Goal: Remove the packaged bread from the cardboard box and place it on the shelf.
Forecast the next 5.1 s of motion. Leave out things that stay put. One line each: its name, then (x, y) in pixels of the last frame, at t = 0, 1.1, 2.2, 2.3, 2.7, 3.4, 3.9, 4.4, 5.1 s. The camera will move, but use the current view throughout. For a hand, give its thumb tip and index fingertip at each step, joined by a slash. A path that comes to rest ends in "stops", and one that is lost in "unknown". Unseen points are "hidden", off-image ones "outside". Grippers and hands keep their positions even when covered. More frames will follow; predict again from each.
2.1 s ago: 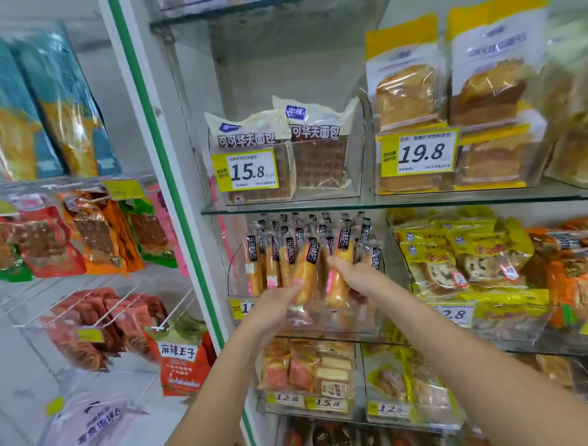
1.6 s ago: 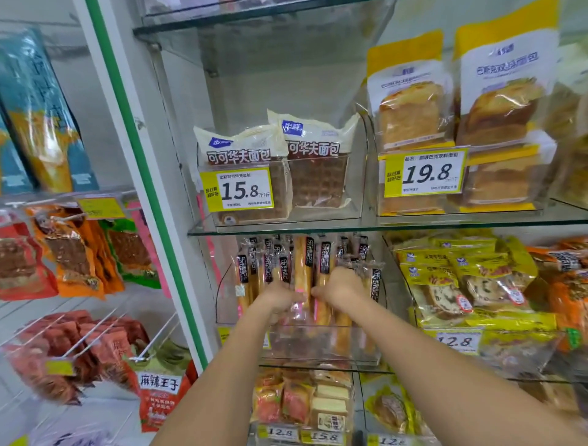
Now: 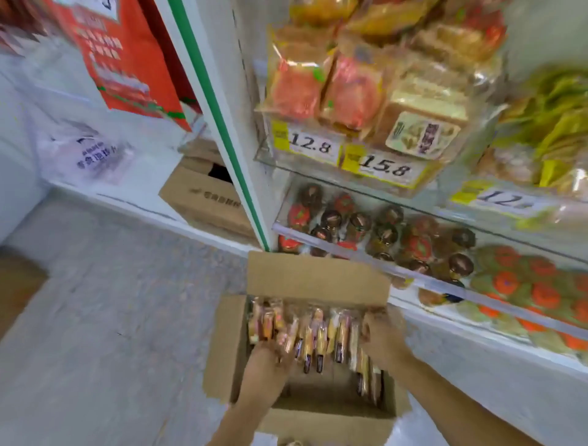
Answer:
wrapped bread stick: (308, 348) (307, 349) (280, 314) (277, 308) (258, 210) hidden hidden outside hidden
wrapped bread stick: (321, 346) (321, 349) (346, 307) (342, 299) (461, 140) hidden hidden hidden hidden
left hand: (287, 347)/(285, 353) (307, 333)/(318, 318) (284, 335)/(278, 334) (289, 336)/(281, 339) (325, 263)/(300, 254) unknown
right hand: (363, 336)/(358, 337) (326, 339)/(312, 330) (353, 343)/(353, 321) (340, 341)/(350, 323) (412, 199)/(422, 220) unknown

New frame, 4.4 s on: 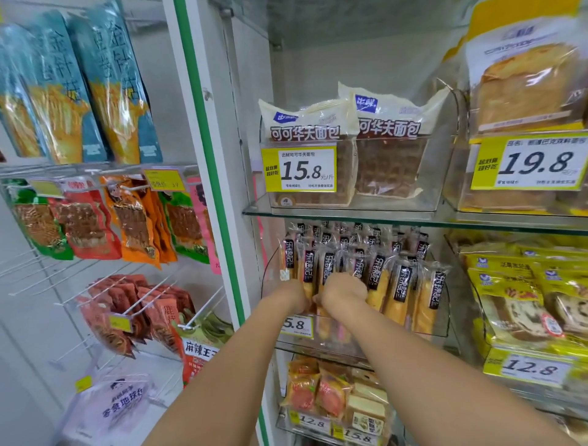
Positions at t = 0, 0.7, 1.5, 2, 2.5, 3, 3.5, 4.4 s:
wrapped bread stick: outside outside outside outside outside outside outside (330, 439)
wrapped bread stick: outside outside outside outside outside outside outside (432, 403)
left hand: (305, 304)/(299, 306) outside outside outside outside outside outside outside
right hand: (324, 296)/(334, 297) outside outside outside outside outside outside (378, 400)/(387, 389)

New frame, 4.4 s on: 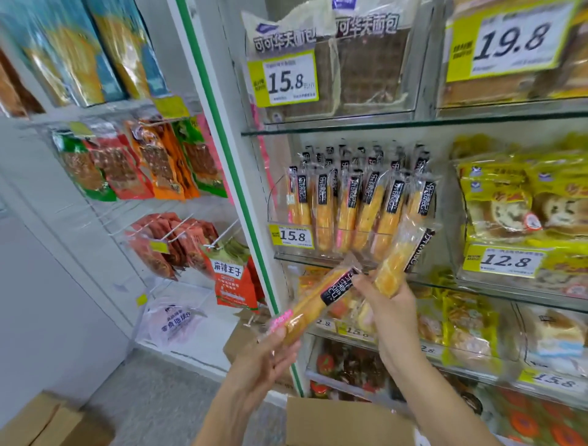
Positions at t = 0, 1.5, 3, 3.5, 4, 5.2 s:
wrapped bread stick: (314, 303) (293, 191) hidden hidden hidden hidden
wrapped bread stick: (393, 271) (312, 199) hidden hidden hidden hidden
wrapped bread stick: outside outside outside outside outside (331, 445)
wrapped bread stick: outside outside outside outside outside (373, 445)
left hand: (289, 332)/(296, 328) (287, 214)/(287, 205) (325, 410)/(324, 424) outside outside outside
right hand: (353, 276)/(363, 270) (301, 216)/(308, 215) (372, 405)/(378, 415) outside outside outside

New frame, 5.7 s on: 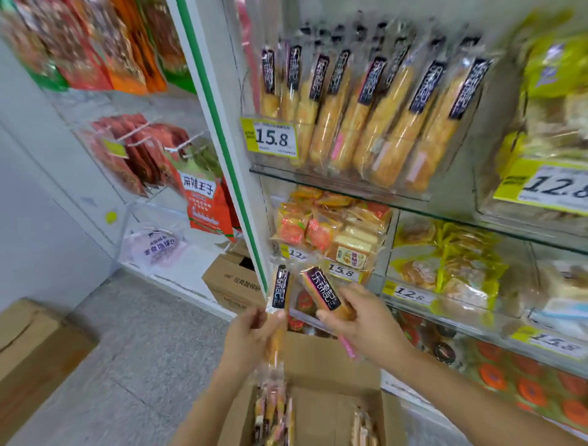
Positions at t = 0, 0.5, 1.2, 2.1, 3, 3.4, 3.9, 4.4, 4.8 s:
wrapped bread stick: (277, 313) (231, 127) (265, 67) (279, 90) (275, 98) (296, 93) stops
wrapped bread stick: (329, 303) (357, 98) (303, 54) (303, 90) (298, 97) (319, 101) stops
left hand: (283, 310)/(270, 333) (243, 137)/(234, 123) (267, 56)/(264, 43) (278, 94)/(274, 98) (265, 98)/(258, 93) (270, 189)/(270, 182) (279, 391)/(276, 395) (317, 421)/(316, 412) (341, 444)/(338, 439)
right hand: (317, 311)/(327, 311) (318, 106)/(320, 111) (287, 33)/(300, 40) (292, 116)/(303, 119) (278, 116)/(299, 134) (285, 111)/(297, 141) (353, 392)/(352, 392) (367, 439)/(353, 420) (366, 444)/(350, 434)

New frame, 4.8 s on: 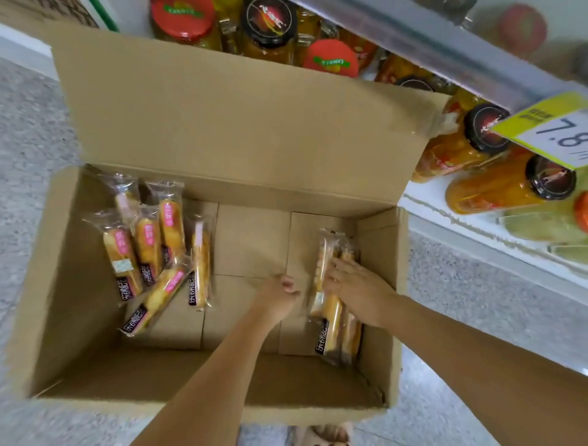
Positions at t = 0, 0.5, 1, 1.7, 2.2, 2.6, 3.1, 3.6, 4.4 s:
wrapped bread stick: (330, 319) (337, 321) (343, 307) hidden hidden hidden hidden hidden hidden
left hand: (300, 294)/(292, 283) (326, 301)/(321, 303) (329, 295)/(318, 301) unknown
right hand: (347, 293)/(317, 278) (340, 285)/(324, 273) (358, 283)/(349, 269) (534, 278)/(576, 312) unknown

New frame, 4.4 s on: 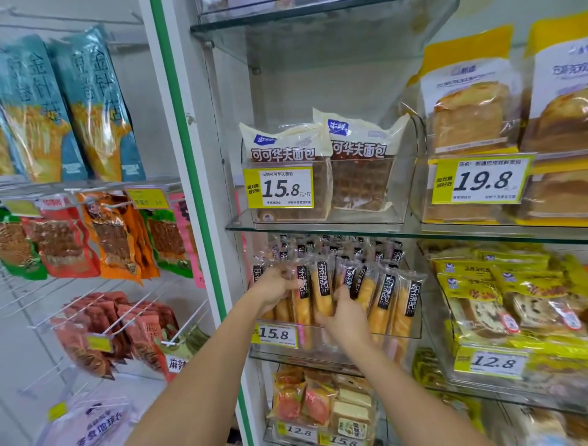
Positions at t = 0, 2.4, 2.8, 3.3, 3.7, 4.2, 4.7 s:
wrapped bread stick: (322, 292) hidden hidden hidden hidden (328, 305) (328, 305)
left hand: (305, 287)/(295, 271) outside outside outside outside outside outside
right hand: (318, 312)/(336, 292) outside outside outside outside outside outside

